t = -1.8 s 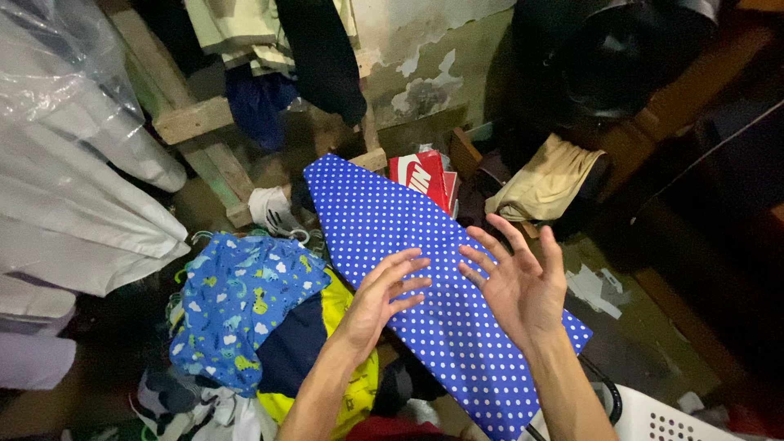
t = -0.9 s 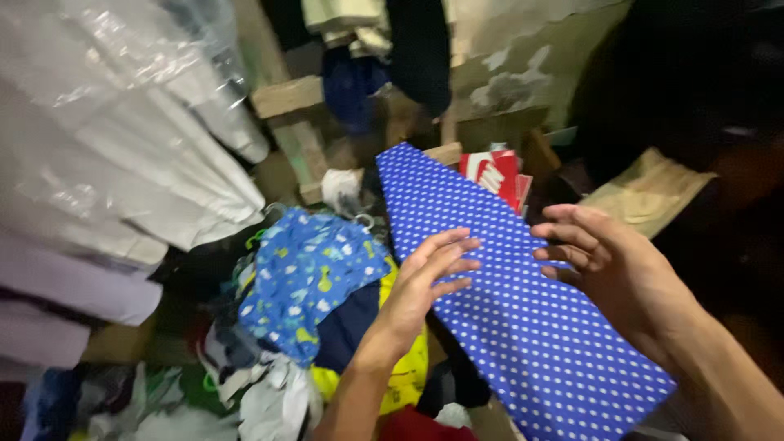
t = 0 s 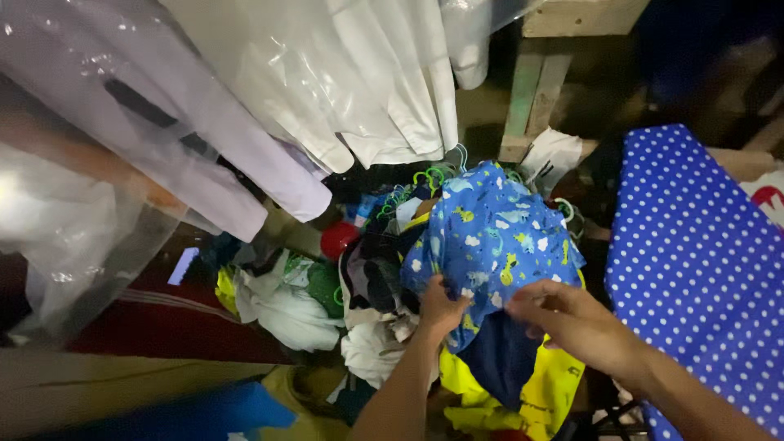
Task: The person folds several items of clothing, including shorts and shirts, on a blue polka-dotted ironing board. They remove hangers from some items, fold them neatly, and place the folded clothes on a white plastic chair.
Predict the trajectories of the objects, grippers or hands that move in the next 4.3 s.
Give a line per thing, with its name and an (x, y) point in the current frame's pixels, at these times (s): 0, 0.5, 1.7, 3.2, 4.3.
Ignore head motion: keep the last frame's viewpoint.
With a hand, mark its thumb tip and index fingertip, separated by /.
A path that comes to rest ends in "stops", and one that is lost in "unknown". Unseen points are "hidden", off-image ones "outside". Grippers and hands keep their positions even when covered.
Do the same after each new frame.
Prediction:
blue dinosaur-print shorts: (492, 239) (528, 237) hidden outside outside
left hand: (468, 297)/(446, 276) (581, 260)/(580, 259) unknown
right hand: (510, 304)/(511, 312) (575, 321)/(591, 280) unknown

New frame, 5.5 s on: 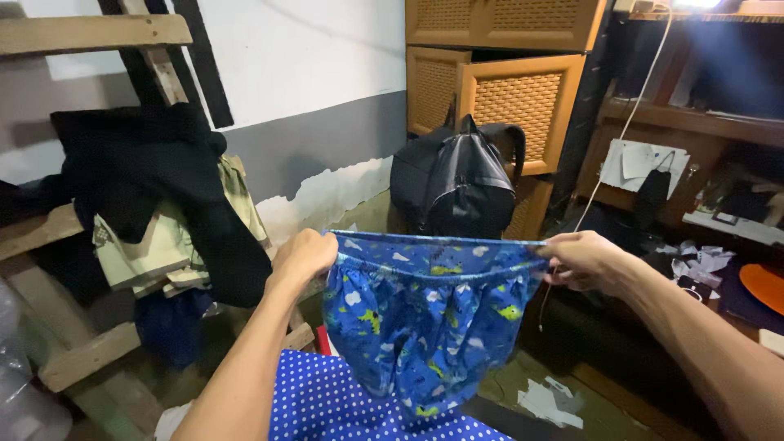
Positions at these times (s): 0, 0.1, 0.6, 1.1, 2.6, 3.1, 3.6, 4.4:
blue dinosaur-print shorts: (429, 318) (431, 316) (444, 328) (443, 334) (464, 424) (475, 407) (476, 414) (454, 407)
left hand: (326, 235)/(314, 247) (330, 233)/(319, 243) (350, 252)/(369, 243) (340, 260)/(346, 256) (458, 337)/(452, 314) (418, 368)/(423, 357) (434, 357)/(427, 344) (425, 364)/(406, 370)
right hand: (537, 251)/(536, 256) (536, 245)/(531, 252) (551, 249)/(541, 246) (541, 289)/(532, 283) (477, 336)/(470, 325) (491, 346)/(478, 332) (480, 351)/(475, 332) (492, 355)/(488, 339)

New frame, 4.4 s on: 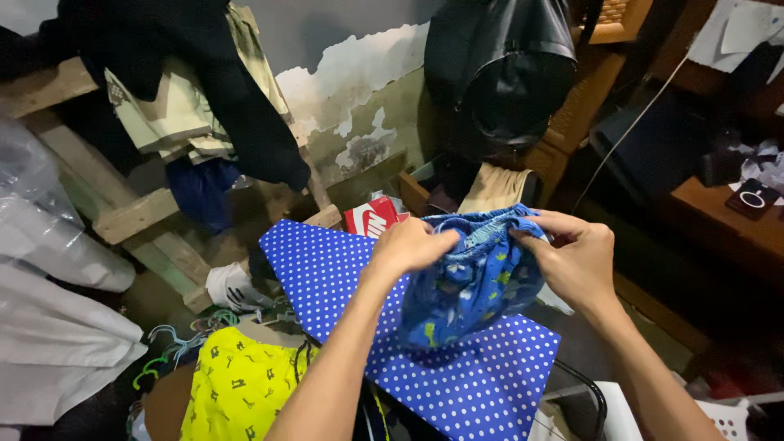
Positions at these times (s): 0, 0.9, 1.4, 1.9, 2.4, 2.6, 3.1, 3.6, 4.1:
blue dinosaur-print shorts: (472, 279) (489, 302) (477, 253) (472, 321) (465, 343) (468, 334) (463, 335) (462, 338) (473, 344)
left hand: (446, 240)/(426, 245) (441, 269)/(438, 278) (432, 197)/(435, 180) (422, 365)/(429, 360) (439, 338)/(436, 331) (451, 318)/(442, 301) (445, 389)/(441, 360) (429, 358)/(387, 368) (460, 373)/(458, 384)
right hand: (519, 233)/(518, 217) (549, 241)/(540, 226) (542, 205)/(542, 195) (505, 390)/(494, 372) (508, 372)/(506, 369) (516, 329)/(521, 323) (490, 395)/(487, 368) (496, 373)/(503, 373) (506, 365)/(501, 371)

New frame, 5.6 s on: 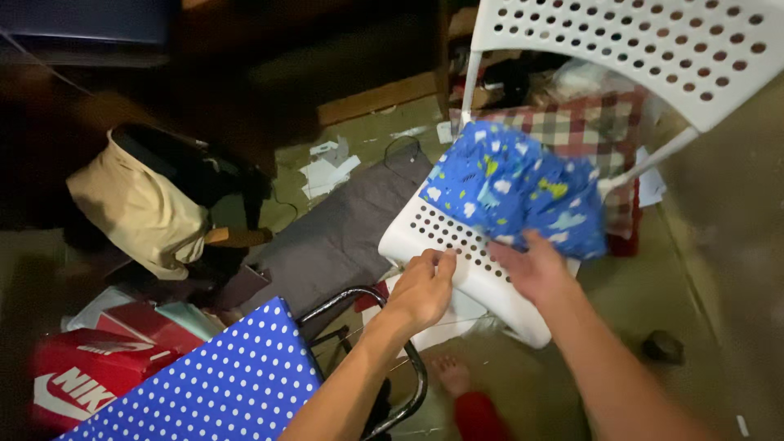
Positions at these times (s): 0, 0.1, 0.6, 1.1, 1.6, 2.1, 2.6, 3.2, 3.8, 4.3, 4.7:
blue dinosaur-print shorts: (517, 190) (508, 210) (508, 210) (508, 210) hidden hidden hidden hidden hidden hidden hidden
left hand: (449, 253)/(443, 262) (440, 261)/(434, 270) (437, 273)/(430, 272) (301, 361)/(302, 346) outside outside outside outside unknown
right hand: (527, 227)/(511, 224) (508, 258)/(499, 264) (504, 284)/(510, 249) (373, 302)/(371, 293) outside outside outside outside outside unknown

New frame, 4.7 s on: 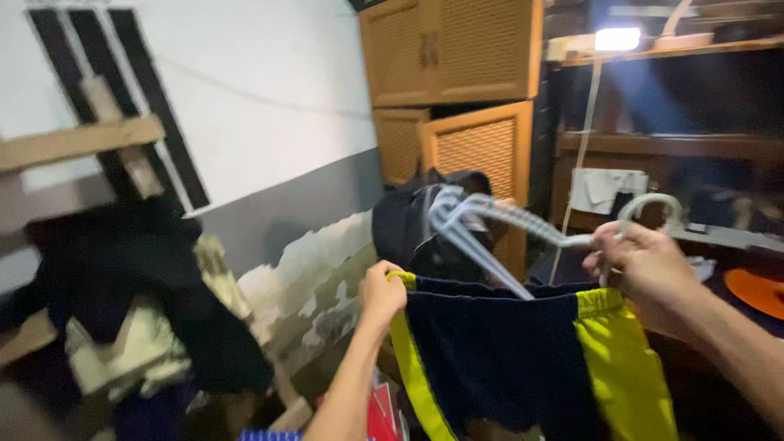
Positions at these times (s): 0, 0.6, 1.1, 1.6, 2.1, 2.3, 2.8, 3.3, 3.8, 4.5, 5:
navy and yellow shorts: (521, 361) (604, 362) (713, 394) outside hidden hidden hidden hidden hidden hidden outside
white plastic hanger: (570, 243) outside outside hidden hidden hidden hidden hidden hidden hidden hidden
left hand: (394, 276)/(401, 271) (680, 282)/(627, 267) outside/(767, 278) unknown
right hand: (598, 231)/(586, 240) (747, 215)/(722, 213) outside unknown

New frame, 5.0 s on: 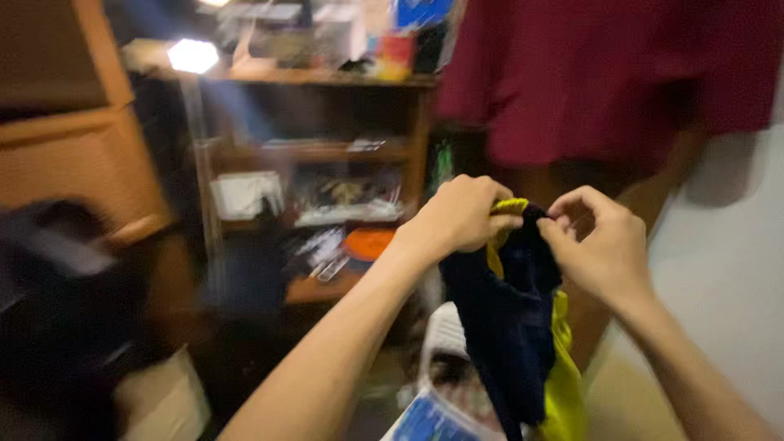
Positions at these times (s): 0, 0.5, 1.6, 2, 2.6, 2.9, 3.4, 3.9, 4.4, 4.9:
navy and yellow shorts: (514, 318) outside outside outside outside outside outside outside outside outside
left hand: (524, 226)/(514, 206) outside outside outside outside outside outside outside outside outside
right hand: (547, 220)/(555, 212) (298, 427)/(308, 418) outside (289, 431)/(288, 440) outside outside outside outside outside outside

